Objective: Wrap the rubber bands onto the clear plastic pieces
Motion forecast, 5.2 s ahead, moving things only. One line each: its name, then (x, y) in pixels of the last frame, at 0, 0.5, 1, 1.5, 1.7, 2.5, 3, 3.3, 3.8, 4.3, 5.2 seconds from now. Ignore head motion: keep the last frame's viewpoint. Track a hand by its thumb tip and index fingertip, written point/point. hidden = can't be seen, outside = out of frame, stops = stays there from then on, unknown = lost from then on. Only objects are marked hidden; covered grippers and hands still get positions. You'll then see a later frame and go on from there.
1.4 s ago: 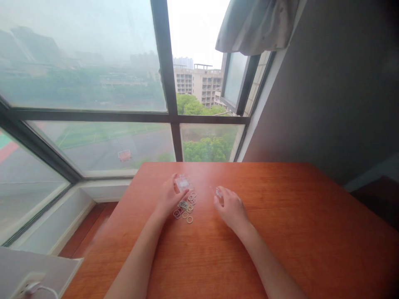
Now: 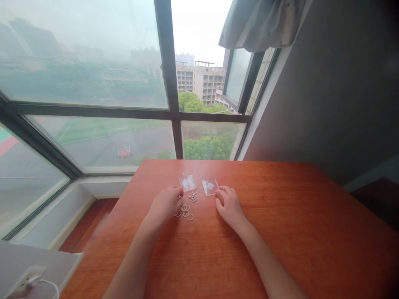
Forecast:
clear plastic lid: (210, 187) (201, 193) (203, 195) (203, 195) (204, 194) (202, 192) (204, 187) stops
left hand: (179, 197)/(181, 200) (179, 200)/(180, 203) (185, 195)/(188, 191) (184, 197)/(186, 201) (181, 195)/(182, 198) (179, 192)/(183, 185) (178, 193)/(179, 192) (179, 201)/(174, 208) (182, 196)/(180, 201) (215, 215)/(215, 216) (215, 212)/(217, 212)
right hand: (220, 199)/(214, 194) (212, 204)/(205, 202) (217, 202)/(211, 196) (218, 201)/(211, 195) (219, 199)/(213, 194) (214, 201)/(208, 198) (211, 205)/(205, 202) (196, 230)/(188, 231) (212, 203)/(205, 196) (218, 197)/(215, 198) (217, 201)/(220, 208)

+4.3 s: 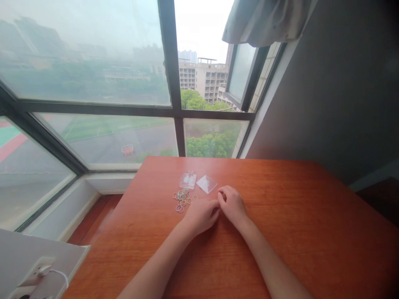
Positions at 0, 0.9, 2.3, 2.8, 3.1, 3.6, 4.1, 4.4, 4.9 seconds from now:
right hand: (221, 194)/(217, 195) (219, 198)/(222, 205) stops

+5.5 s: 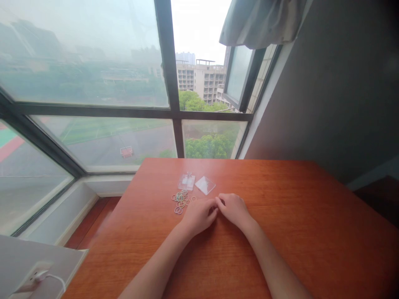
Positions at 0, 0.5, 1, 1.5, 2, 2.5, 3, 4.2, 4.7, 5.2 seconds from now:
clear plastic box: (187, 182) (187, 182) (187, 182) (188, 182) (191, 182) (207, 189) (213, 192) (205, 191) stops
clear plastic lid: (205, 184) (205, 184) (205, 184) (205, 184) (207, 186) (221, 192) (228, 190) (220, 191) stops
pile of colored rubber bands: (181, 201) (181, 201) (181, 201) (181, 201) (186, 203) (197, 199) (201, 207) (208, 212) stops
left hand: (215, 210)/(217, 210) (208, 207)/(210, 210) (174, 187)/(175, 185) (178, 189)/(181, 186) (188, 189)/(189, 187) (201, 198)/(204, 198) (197, 198)/(201, 188) (199, 201)/(200, 203) stops
right hand: (218, 199)/(221, 206) (217, 198)/(221, 206) (218, 198)/(221, 206) (218, 198)/(220, 206) (213, 200)/(211, 195) (231, 193)/(232, 197) (237, 193)/(237, 196) (229, 193)/(229, 196) stops

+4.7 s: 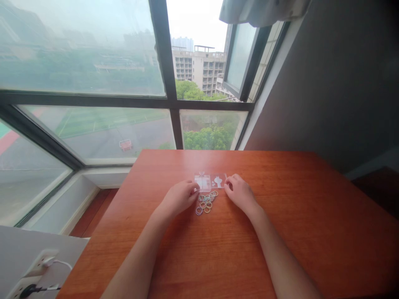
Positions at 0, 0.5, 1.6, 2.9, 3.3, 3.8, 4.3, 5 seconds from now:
right hand: (228, 185)/(227, 187) (229, 187)/(229, 188) (233, 183)/(235, 183) (227, 185)/(223, 179) (227, 184)/(222, 180) (223, 189)/(220, 191) (217, 198)/(215, 201) (219, 196)/(218, 199)

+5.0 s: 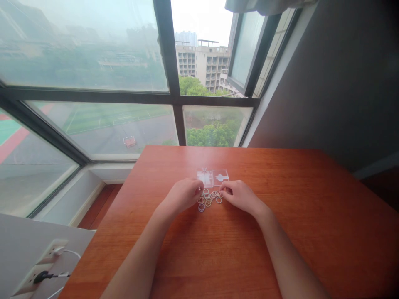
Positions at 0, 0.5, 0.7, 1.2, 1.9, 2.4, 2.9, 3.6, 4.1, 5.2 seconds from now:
left hand: (200, 191)/(198, 196) (204, 194)/(204, 199) (203, 193)/(205, 196) (196, 175)/(197, 176) (196, 175)/(197, 176) (194, 176)/(196, 175) (195, 176)/(196, 176) (210, 183)/(212, 185) (202, 179)/(204, 180) (195, 175)/(197, 174)
right hand: (222, 193)/(221, 196) (223, 192)/(222, 195) (223, 191)/(221, 195) (216, 190)/(211, 184) (211, 191)/(208, 190) (220, 189)/(217, 192) (212, 200)/(210, 201) (216, 183)/(214, 184) (218, 182)/(216, 182) (216, 200)/(212, 202)

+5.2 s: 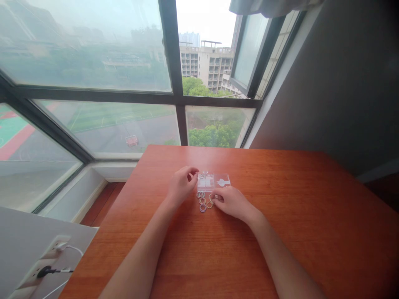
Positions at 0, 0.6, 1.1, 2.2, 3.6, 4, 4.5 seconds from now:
left hand: (196, 175)/(199, 174) (201, 178)/(204, 177) (214, 185)/(214, 188) (197, 175)/(198, 174) (206, 180)/(208, 181) (205, 179)/(207, 181) (212, 184)/(214, 185)
right hand: (218, 200)/(213, 202) (216, 189)/(214, 190) (218, 183)/(217, 185) (226, 196)/(223, 200) (223, 187)/(221, 186) (225, 197)/(220, 199) (221, 186)/(218, 186)

